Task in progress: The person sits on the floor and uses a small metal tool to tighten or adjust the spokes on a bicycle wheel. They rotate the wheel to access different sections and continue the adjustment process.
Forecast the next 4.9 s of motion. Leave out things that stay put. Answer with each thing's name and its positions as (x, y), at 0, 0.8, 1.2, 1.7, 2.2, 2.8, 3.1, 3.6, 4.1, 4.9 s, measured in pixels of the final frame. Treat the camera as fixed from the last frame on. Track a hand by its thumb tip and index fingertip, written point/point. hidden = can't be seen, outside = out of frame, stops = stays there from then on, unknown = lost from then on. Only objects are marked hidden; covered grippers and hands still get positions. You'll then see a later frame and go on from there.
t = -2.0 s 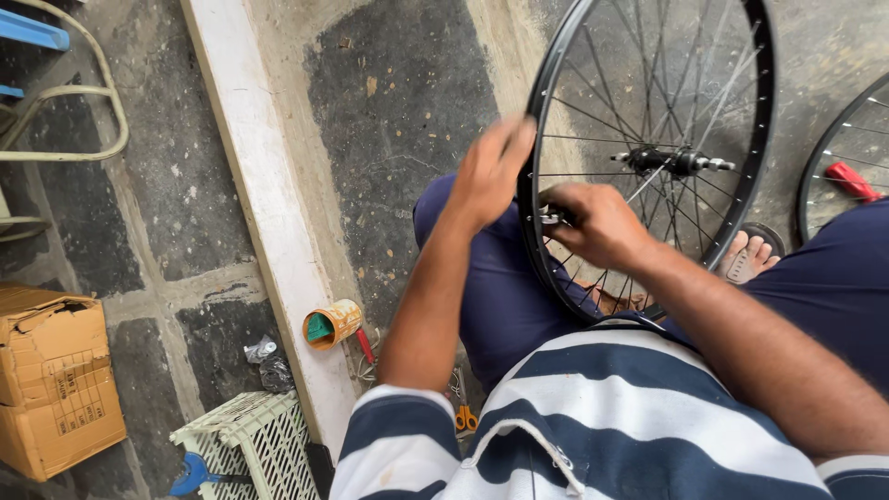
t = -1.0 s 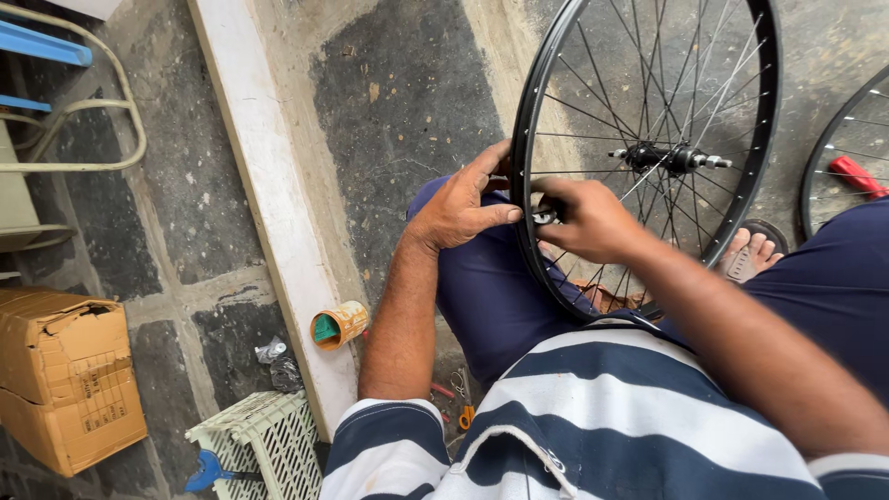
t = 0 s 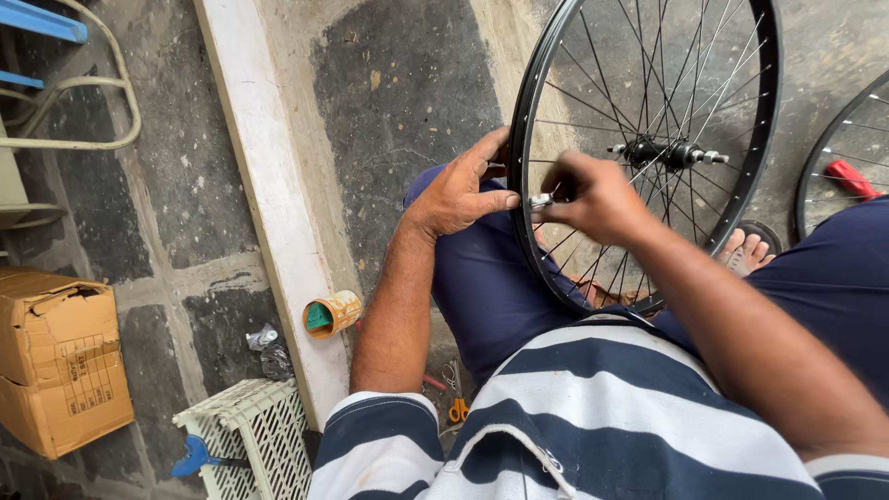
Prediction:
black spoked bicycle wheel: (650, 146) (647, 145) (644, 143) (632, 128) (633, 133) (636, 138) (632, 135) (631, 136) (628, 138) (639, 136)
small round metal spoke wrench: (540, 203) (541, 202) (536, 197) (551, 155) (537, 178) (530, 178) (532, 179) (536, 180) (525, 184) (534, 175)
left hand: (517, 204)/(515, 128) (517, 204)/(518, 124) (512, 135)/(513, 87) (542, 75)/(536, 26) (542, 60)/(534, 33) (543, 60)/(536, 33) (541, 57)/(535, 31) (542, 55)/(535, 28) (546, 47)/(535, 2) (546, 68)/(536, 15)
right hand: (540, 215)/(542, 191) (534, 219)/(534, 183) (535, 215)/(528, 190) (552, 177)/(552, 161) (537, 193)/(539, 169) (534, 198)/(535, 177) (530, 199)/(528, 173) (530, 196)/(532, 164) (526, 201)/(527, 181) (538, 186)/(544, 169)

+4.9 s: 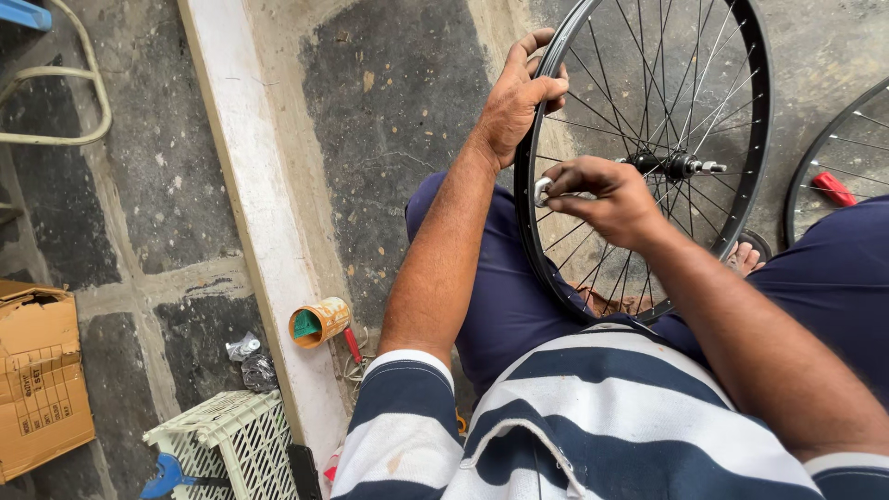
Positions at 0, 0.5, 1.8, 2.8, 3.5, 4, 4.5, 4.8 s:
small round metal spoke wrench: (543, 192) (545, 195) (557, 160) (550, 174) (547, 174) (542, 180) (567, 177) (536, 193)
left hand: (560, 87)/(550, 34) (562, 86)/(551, 32) (535, 76)/(565, 37) (556, 53)/(575, 49) (551, 52)/(571, 47) (549, 38)/(571, 41) (534, 52)/(564, 61) (534, 68)/(557, 81)
right hand: (547, 202)/(553, 186) (539, 214)/(541, 177) (589, 195)/(575, 165) (541, 210)/(544, 162) (545, 209)/(541, 165) (539, 210)/(537, 175) (568, 201)/(574, 177) (535, 189)/(532, 179)

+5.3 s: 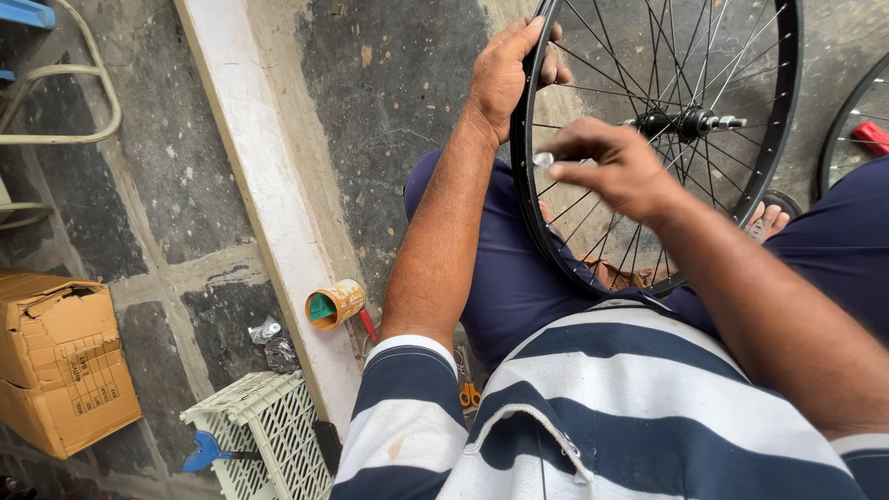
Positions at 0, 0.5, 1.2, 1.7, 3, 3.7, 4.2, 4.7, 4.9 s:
small round metal spoke wrench: (543, 161) (547, 163) (545, 162) (543, 159) (548, 145) (547, 148) (543, 140) (544, 149) (558, 154)
left hand: (533, 24)/(558, 36) (535, 20)/(559, 33) (538, 19)/(558, 34) outside (543, 9)/(571, 2) (542, 3)/outside (538, 6)/(568, 2) outside outside
right hand: (549, 176)/(543, 155) (544, 176)/(551, 154) (540, 178)/(543, 149) (543, 186)/(538, 153) (545, 162)/(557, 138) (539, 161)/(544, 130) (553, 148)/(548, 139) (543, 159)/(541, 138) (562, 170)/(560, 148)

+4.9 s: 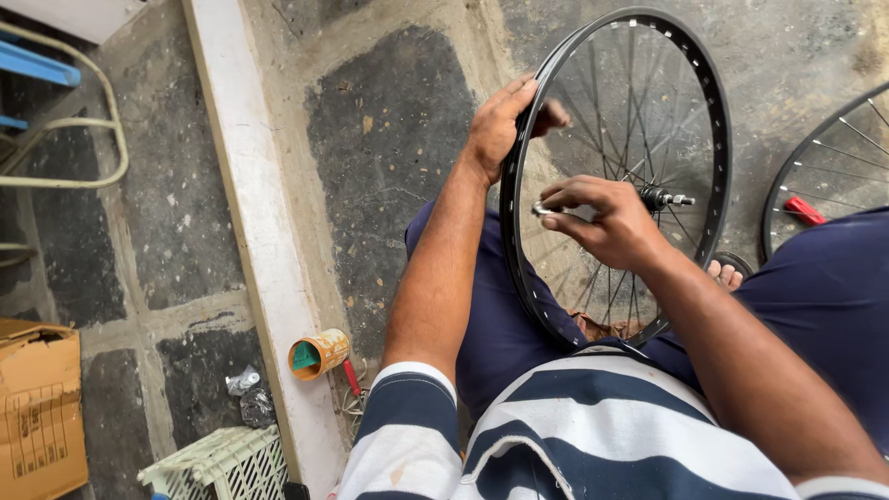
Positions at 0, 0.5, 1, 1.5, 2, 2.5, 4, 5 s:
small round metal spoke wrench: (542, 210) (531, 207) (528, 207) (535, 209) (534, 217) (530, 211) (532, 208) (558, 194)
left hand: (529, 83)/(554, 75) (523, 99)/(548, 97) (520, 99)/(547, 98) (525, 101)/(552, 101) (526, 105)/(553, 107) (524, 106)/(548, 107) (523, 102)/(549, 103) (523, 98)/(553, 103)
right hand: (545, 224)/(544, 206) (538, 205)/(528, 200) (535, 215)/(534, 206) (532, 221)/(544, 204) (532, 231)/(529, 201) (538, 217)/(538, 209) (539, 214)/(535, 205) (556, 213)/(563, 196)

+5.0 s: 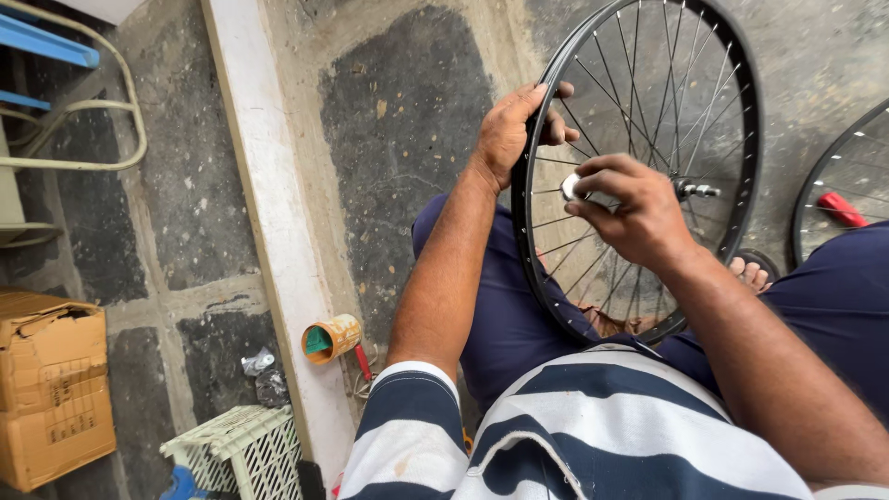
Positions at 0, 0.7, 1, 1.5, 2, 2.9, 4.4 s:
small round metal spoke wrench: (572, 187) (542, 196) (541, 194) (545, 201) (542, 195) (537, 197) (535, 202)
right hand: (570, 208)/(577, 190) (546, 213)/(544, 195) (541, 219)/(536, 191) (538, 213)/(550, 192) (535, 227)/(532, 181) (539, 188)/(534, 188) (535, 217)/(541, 207)

